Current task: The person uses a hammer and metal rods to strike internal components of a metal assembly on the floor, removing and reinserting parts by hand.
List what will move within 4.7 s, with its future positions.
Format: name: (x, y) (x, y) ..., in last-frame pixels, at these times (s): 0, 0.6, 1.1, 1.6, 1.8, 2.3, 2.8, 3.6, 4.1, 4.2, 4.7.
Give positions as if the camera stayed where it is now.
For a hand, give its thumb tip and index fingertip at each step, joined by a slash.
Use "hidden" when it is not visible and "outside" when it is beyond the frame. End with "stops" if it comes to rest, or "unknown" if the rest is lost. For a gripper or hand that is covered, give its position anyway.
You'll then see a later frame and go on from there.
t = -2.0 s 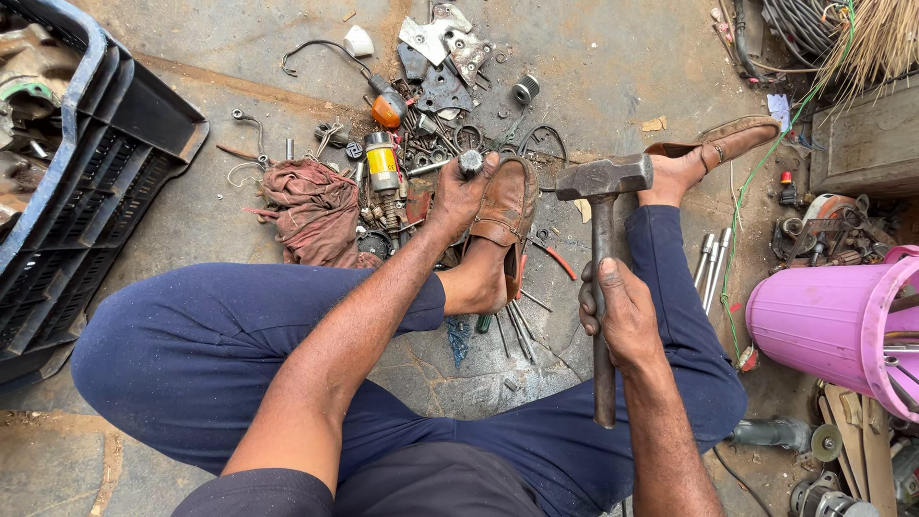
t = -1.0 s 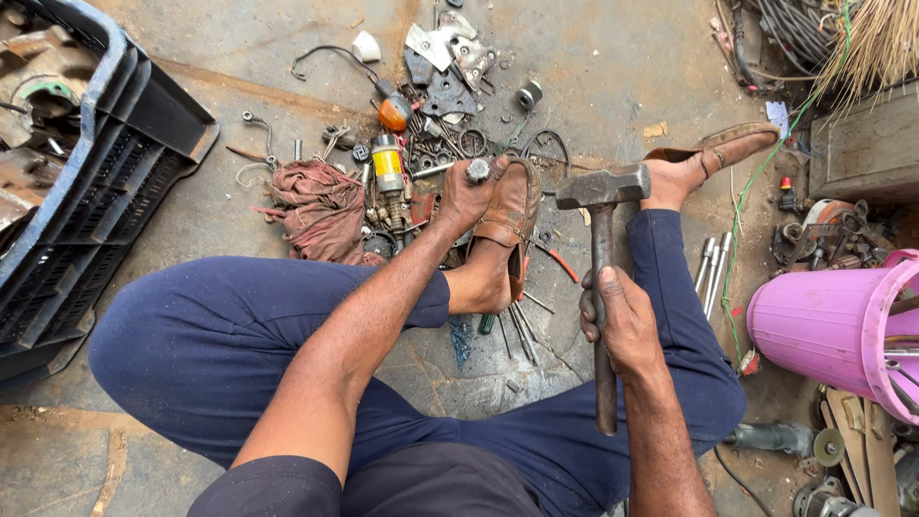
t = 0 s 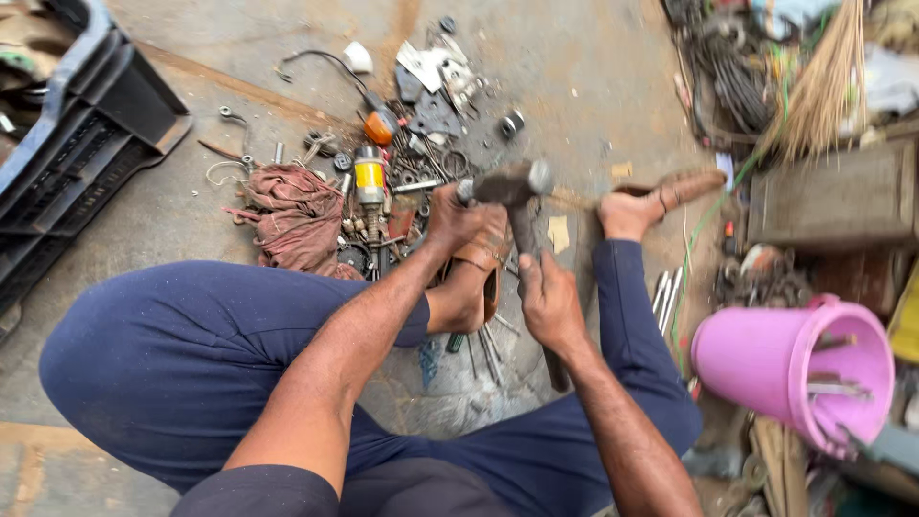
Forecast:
steel sledge hammer: (527, 247) (559, 265) (597, 320) (584, 316) (586, 307) (865, 275) (725, 187) (596, 335) (620, 446) (625, 464) (583, 384)
steel chisel rod: (465, 195) (463, 201) (456, 190) (457, 194) (454, 192) (469, 189) (456, 188) (437, 174) (516, 191) (530, 212) (489, 184)
left hand: (491, 205)/(482, 207) (487, 191)/(474, 181) (485, 191)/(468, 202) (481, 199)/(469, 208) (481, 196)/(469, 206) (487, 190)/(476, 200) (483, 189)/(470, 197) (465, 180)/(451, 190) (555, 201)/(525, 207) (559, 239)/(534, 239) (525, 189)/(503, 182)
right hand: (539, 256)/(539, 269) (557, 269)/(554, 290) (607, 326)/(578, 342) (591, 326)/(563, 344) (596, 316)/(564, 332) (852, 275)/(772, 247) (686, 240)/(642, 242) (600, 348)/(576, 365) (600, 457)/(593, 468) (604, 477)/(598, 484) (572, 385)/(572, 402)

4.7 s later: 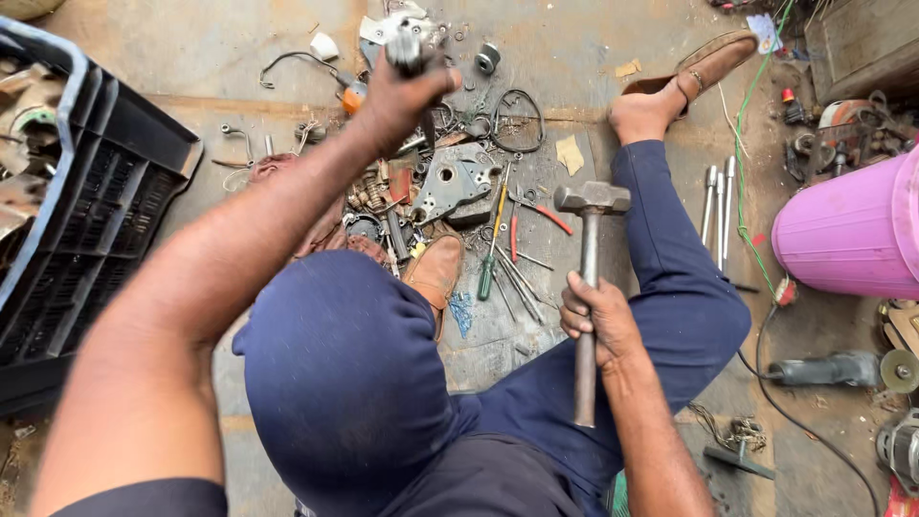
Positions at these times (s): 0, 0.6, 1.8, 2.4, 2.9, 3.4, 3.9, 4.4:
steel sledge hammer: (589, 273) (566, 267) (561, 271) (565, 249) (623, 106) (532, 155) (569, 204) (570, 219)
steel chisel rod: (416, 83) (427, 125) (426, 128) (433, 148) (448, 136) (455, 130) (438, 129) (431, 125)
left hand: (454, 77)/(430, 77) (449, 120)/(426, 132) (450, 134)/(427, 138) (462, 151)/(454, 144) (482, 133)/(462, 144) (477, 126)/(471, 117) (465, 138)/(444, 146) (463, 127)/(440, 141)
right hand: (575, 276)/(582, 295) (550, 273)/(560, 286) (544, 280)/(551, 290) (542, 263)/(555, 277) (634, 121)/(609, 154) (527, 148)/(542, 164) (575, 217)/(558, 239) (567, 232)/(556, 252)

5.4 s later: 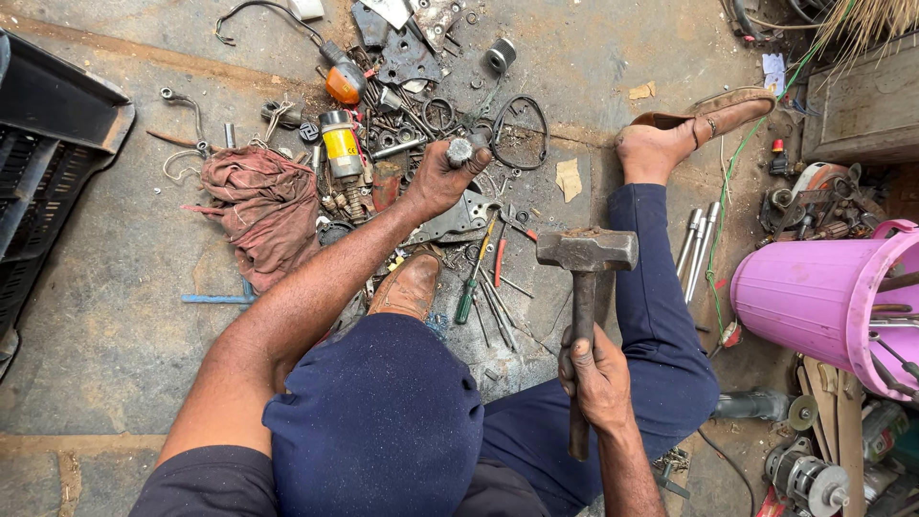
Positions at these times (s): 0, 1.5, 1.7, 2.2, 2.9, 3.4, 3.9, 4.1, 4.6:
steel sledge hammer: (583, 319) outside (536, 221) outside (463, 333) (474, 344) (477, 348) stops
steel chisel rod: (459, 155) (483, 163) (475, 167) (472, 169) (444, 150) (361, 229) (383, 218) (391, 210) (467, 141)
left hand: (490, 157)/(471, 173) (501, 175)/(487, 177) (497, 175)/(485, 179) (489, 178)/(474, 184) (468, 165)/(447, 171) (421, 255)/(399, 215) (435, 246)/(414, 202) (454, 220)/(425, 192) (502, 139)/(475, 151)
right hand: (579, 339)/(563, 347) (858, 311)/(762, 287) (573, 230)/(561, 248) (908, 353)/(774, 299) (455, 335)/(461, 352) (455, 369)/(472, 373) stops

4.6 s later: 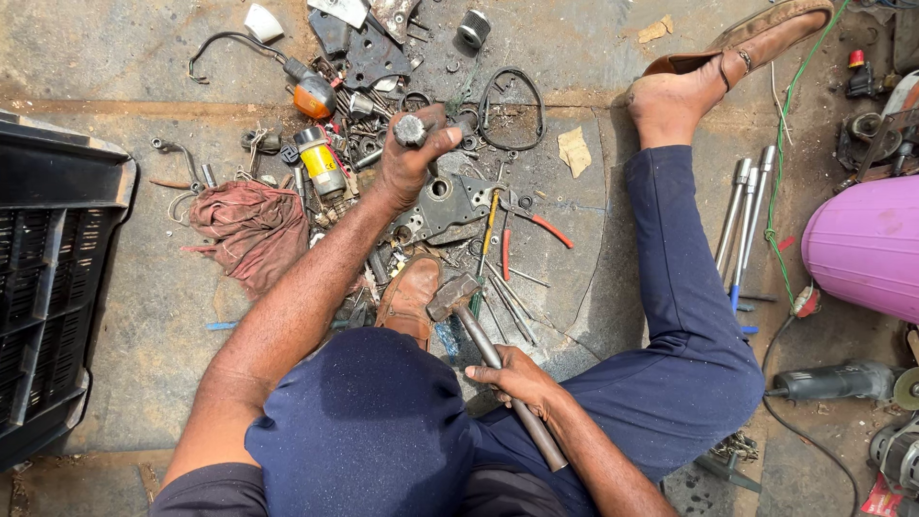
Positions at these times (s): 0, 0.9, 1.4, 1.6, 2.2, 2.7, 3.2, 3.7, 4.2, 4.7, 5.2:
steel sledge hammer: (490, 352) (490, 351) (491, 352) (491, 352) (492, 353) (491, 351) (490, 351) (493, 351) (492, 350) (493, 351) (570, 301)
steel chisel rod: (419, 141) (406, 131) (444, 128) (442, 130) (439, 126) (438, 131) (436, 130) (441, 121) stops
left hand: (456, 132)/(433, 149) (449, 122)/(422, 141) (488, 140)/(462, 131) (487, 141)/(460, 134) (481, 138)/(452, 119) (479, 142)/(450, 128) (473, 134)/(454, 132) (481, 133)/(456, 133) (477, 120)/(456, 151) (479, 119)/(454, 141) (475, 124)/(455, 137)
right hand: (466, 373)/(481, 374) (468, 371)/(484, 372) (469, 373)/(485, 374) (470, 372)/(484, 373) (472, 372)/(484, 373) (472, 372)/(483, 372) (472, 370)/(483, 373) (473, 370)/(485, 372) (474, 370)/(484, 372) (480, 371)/(484, 368) (538, 326)/(558, 334)

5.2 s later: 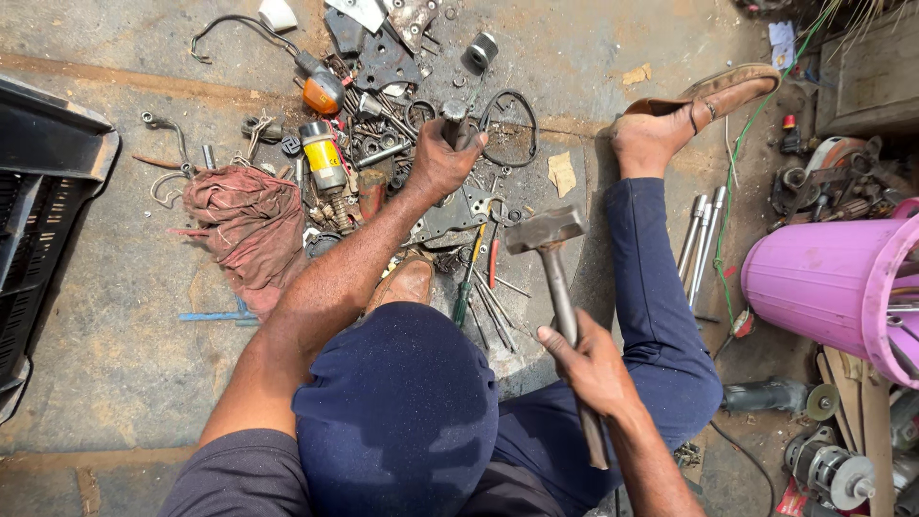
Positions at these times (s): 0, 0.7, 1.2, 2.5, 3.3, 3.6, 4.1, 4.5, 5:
steel sledge hammer: (564, 309) (536, 193) (552, 248) (505, 256) stops
steel chisel rod: (454, 126) (439, 150) (331, 62) (401, 296) (339, 219) (330, 202) (398, 175) (395, 187) (397, 187)
grey metal plate with holes: (448, 218) (448, 218) (448, 218) (554, 258) (466, 208) (448, 208) (447, 213) stops
left hand: (487, 138)/(465, 148) (466, 153)/(456, 154) (386, 57)/(360, 81) (445, 299)/(430, 295) (374, 214)/(351, 216) (368, 196)/(340, 206) (430, 174)/(415, 181) (420, 180)/(407, 190) (424, 184)/(413, 184)
right hand: (540, 329)/(554, 338) (535, 201)/(549, 226) (531, 255)/(541, 265) (519, 286)/(568, 255) (461, 255)/(494, 214) (439, 251)/(467, 207) (438, 252)/(470, 211) (450, 415)/(450, 386) (438, 436)/(442, 395)

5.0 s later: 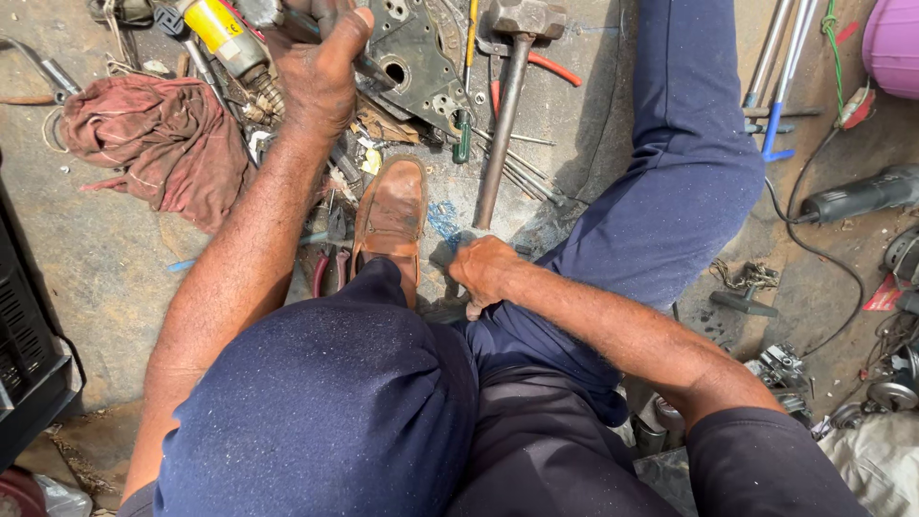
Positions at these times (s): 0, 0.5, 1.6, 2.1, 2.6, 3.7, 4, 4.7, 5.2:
steel sledge hammer: (505, 108) (505, 108) (529, 115) (665, 264) (656, 297) (569, 165) (554, 163) (543, 174) (543, 179)
steel chisel rod: (323, 39) (320, 30) (4, 130) outside hidden outside outside (318, 11) (338, 20)
left hand: (359, 22)/(345, 27) (372, 20)/(353, 20) outside/(37, 90) unknown
right hand: (474, 321)/(470, 278) (475, 324)/(475, 280) (501, 153)/(501, 161) (581, 412)/(593, 373) (596, 447)/(608, 406) (554, 245)/(563, 219) (547, 243)/(556, 219) (540, 248)/(549, 228) (539, 255)/(550, 230)

